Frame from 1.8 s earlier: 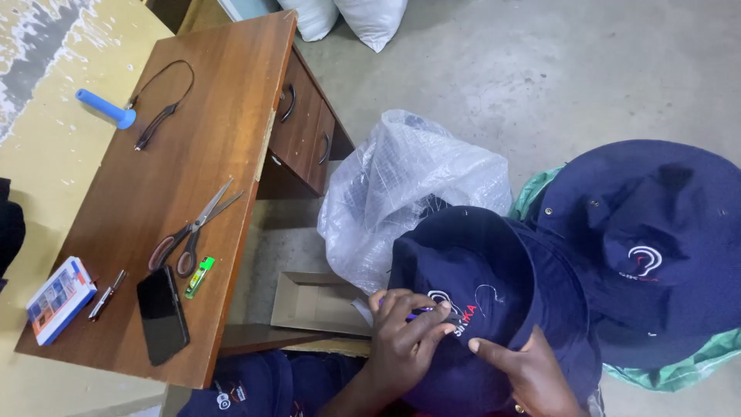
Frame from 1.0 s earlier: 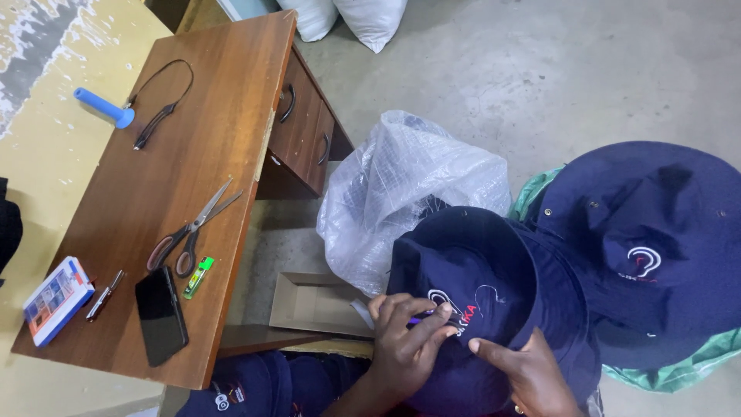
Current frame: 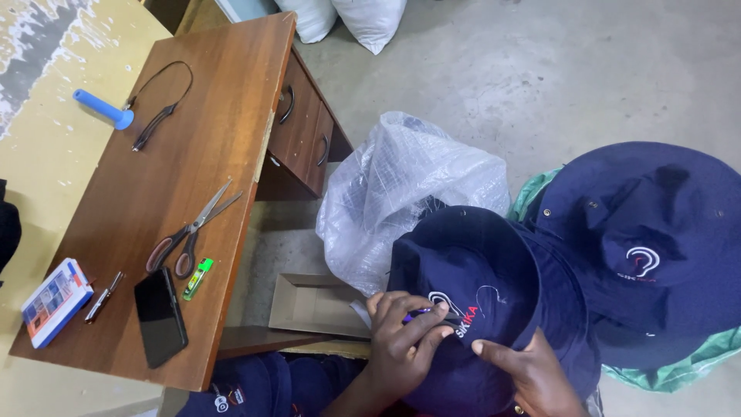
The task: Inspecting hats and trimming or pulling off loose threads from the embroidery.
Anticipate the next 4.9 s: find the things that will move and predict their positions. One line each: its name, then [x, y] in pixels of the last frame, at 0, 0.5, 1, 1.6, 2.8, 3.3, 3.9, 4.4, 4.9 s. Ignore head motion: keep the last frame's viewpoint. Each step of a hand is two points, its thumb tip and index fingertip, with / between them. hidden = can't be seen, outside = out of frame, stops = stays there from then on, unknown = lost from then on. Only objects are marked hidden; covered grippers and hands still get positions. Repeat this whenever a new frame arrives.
purple thread snips: [431, 314] [433, 314] [431, 310] [403, 308] [428, 315] [414, 310] [408, 304] stops
left hand: [450, 324]/[447, 309] [457, 327]/[454, 315] [450, 318]/[445, 306] [418, 303]/[414, 282] [445, 315]/[437, 307] [440, 319]/[439, 304] [432, 319]/[441, 304] stops
right hand: [472, 346]/[474, 304] [470, 346]/[477, 303] [471, 344]/[477, 303] [471, 348]/[470, 303] [489, 348]/[463, 323] [502, 333]/[479, 324] [501, 335]/[490, 334] [502, 335]/[485, 329] [502, 335]/[483, 326]

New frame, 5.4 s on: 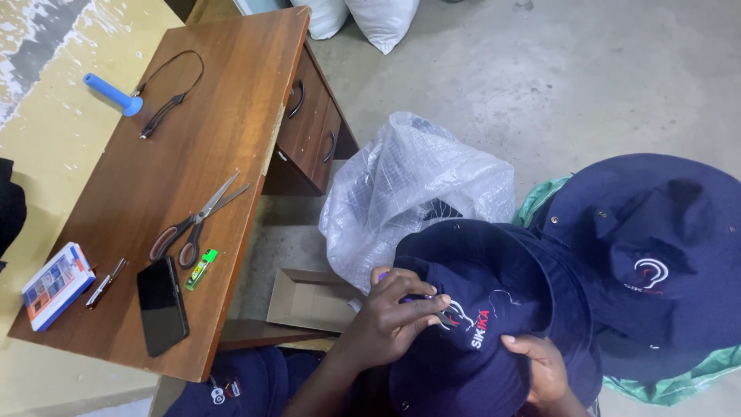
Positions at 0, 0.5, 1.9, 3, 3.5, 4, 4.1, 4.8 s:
navy embroidered bucket hat: [472, 315] [470, 315] [469, 313] [475, 311] [451, 306] [447, 308] [456, 308] [464, 307]
purple thread snips: [417, 300] [423, 302] [434, 303] [422, 297] hidden hidden hidden [432, 320]
left hand: [439, 317]/[448, 305] [450, 322]/[458, 312] [445, 313]/[449, 301] [446, 308]/[452, 302] [455, 413]/[474, 372] [401, 370]/[443, 372] [393, 300]/[390, 280] [461, 311]/[458, 290]
right hand: [508, 339]/[492, 337] [503, 340]/[484, 332] [503, 336]/[487, 337] [502, 338]/[495, 324] [471, 330]/[480, 295] [467, 341]/[466, 308] [474, 338]/[469, 308] [511, 329]/[472, 315]

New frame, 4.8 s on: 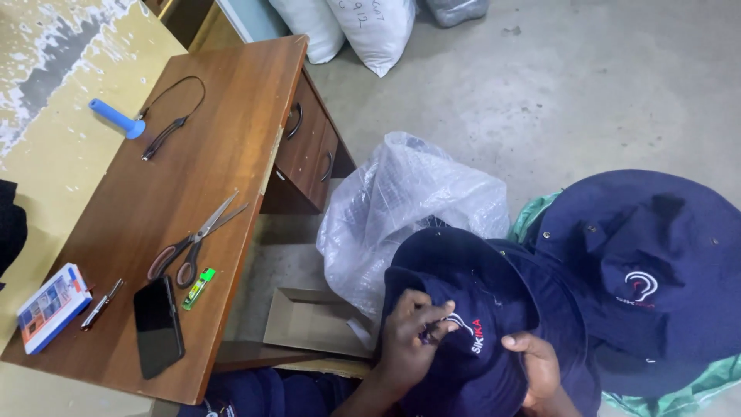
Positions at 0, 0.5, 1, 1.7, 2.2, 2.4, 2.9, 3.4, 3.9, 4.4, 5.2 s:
navy embroidered bucket hat: [461, 320] [447, 322] [453, 321] [460, 315] [461, 318] [462, 319] [462, 319] [467, 313] [468, 314] [495, 286] [474, 304]
purple thread snips: [428, 332] [421, 315] [424, 322] [429, 333] [441, 335] [441, 336] [442, 336] [438, 335] [444, 337] [436, 368] hidden
left hand: [457, 323]/[453, 302] [438, 306]/[434, 310] [436, 394]/[481, 393] [449, 350]/[452, 316] [448, 341]/[453, 324] [447, 341]/[453, 324] [450, 334]/[459, 326] [456, 345]/[455, 319] [462, 338]/[460, 322] [465, 356]/[477, 346] [427, 319]/[444, 324]
right hand: [508, 341]/[470, 328] [474, 340]/[468, 337] [470, 346]/[463, 317] [475, 335]/[466, 305] [473, 336]/[465, 308] [474, 335]/[463, 311] [473, 336]/[464, 311] [486, 335]/[475, 311] [486, 333]/[475, 310] [528, 322]/[521, 319] [447, 289]/[442, 254]

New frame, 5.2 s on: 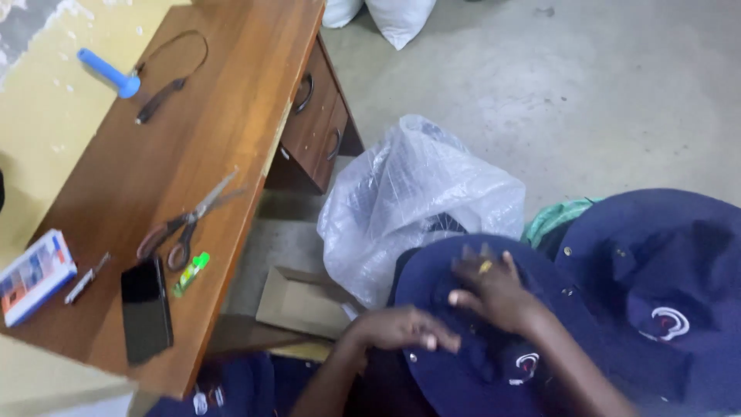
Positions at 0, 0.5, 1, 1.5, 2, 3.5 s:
navy embroidered bucket hat: [492, 334] [481, 292] [477, 284] [521, 326] stops
navy embroidered bucket hat: hidden [417, 215] [420, 211] [429, 216] [434, 288] [470, 360]
purple thread snips: hidden hidden hidden hidden [383, 244] [399, 375]
left hand: [434, 336]/[451, 342] [423, 198]/[428, 201] [418, 207]/[420, 210] [407, 245]/[415, 239] [398, 249]/[409, 242] [424, 351]/[398, 375]
right hand: [457, 303]/[456, 264] [456, 321]/[454, 281] [450, 316]/[452, 277] [473, 269]/[471, 256] [463, 323]/[457, 294] [531, 378]/[540, 364]

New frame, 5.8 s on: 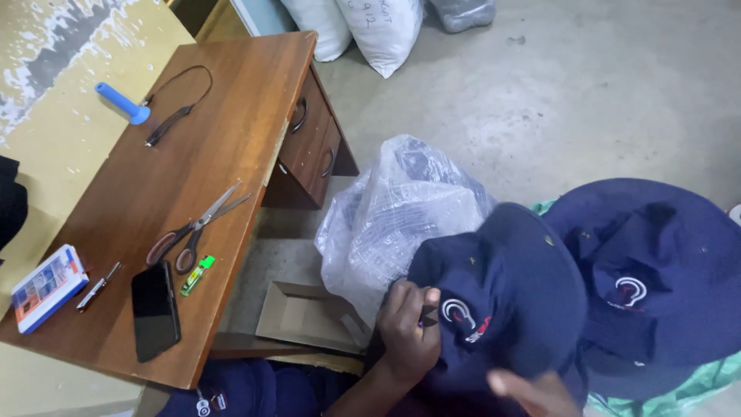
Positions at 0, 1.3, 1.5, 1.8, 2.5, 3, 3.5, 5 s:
purple thread snips: [426, 315] [450, 326] [451, 327] [452, 327] [453, 327] [454, 323] [463, 323] [457, 320]
left hand: [430, 291]/[430, 305] [452, 329]/[465, 312] [454, 330]/[467, 313] [454, 328]/[470, 315] [465, 337]/[467, 316] [474, 331]/[472, 319] stops
right hand: [480, 361]/[475, 317] [493, 327]/[488, 296] [492, 325]/[486, 299] [494, 327]/[494, 300] [489, 326]/[486, 297] [491, 324]/[494, 291] [494, 326]/[490, 295] [496, 323]/[489, 296]

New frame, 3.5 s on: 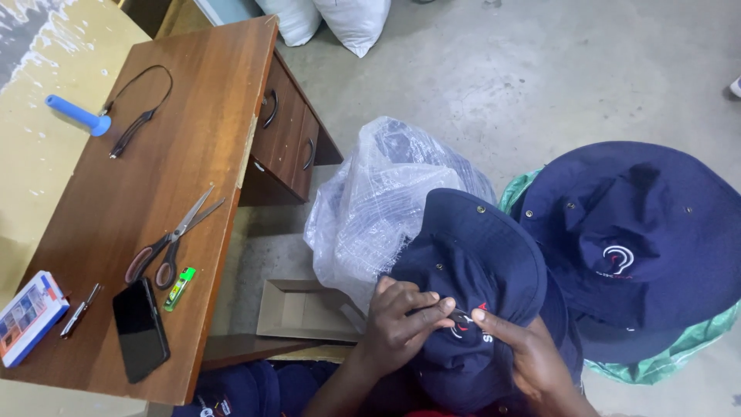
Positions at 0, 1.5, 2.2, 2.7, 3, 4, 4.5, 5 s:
navy embroidered bucket hat: [468, 297] [469, 300] [467, 298] [485, 270] [467, 275] stops
purple thread snips: [442, 314] [436, 312] [424, 329] [412, 342] [421, 318] [431, 326] stops
left hand: [453, 317]/[452, 304] [454, 316]/[452, 306] [453, 336]/[444, 316] [447, 346]/[437, 324] [450, 327]/[443, 307] [450, 332]/[443, 310] stops
right hand: [474, 314]/[470, 281] [477, 311]/[469, 282] [486, 320]/[485, 288] [476, 302]/[485, 270] [471, 303]/[479, 266] [477, 306]/[491, 269] stops

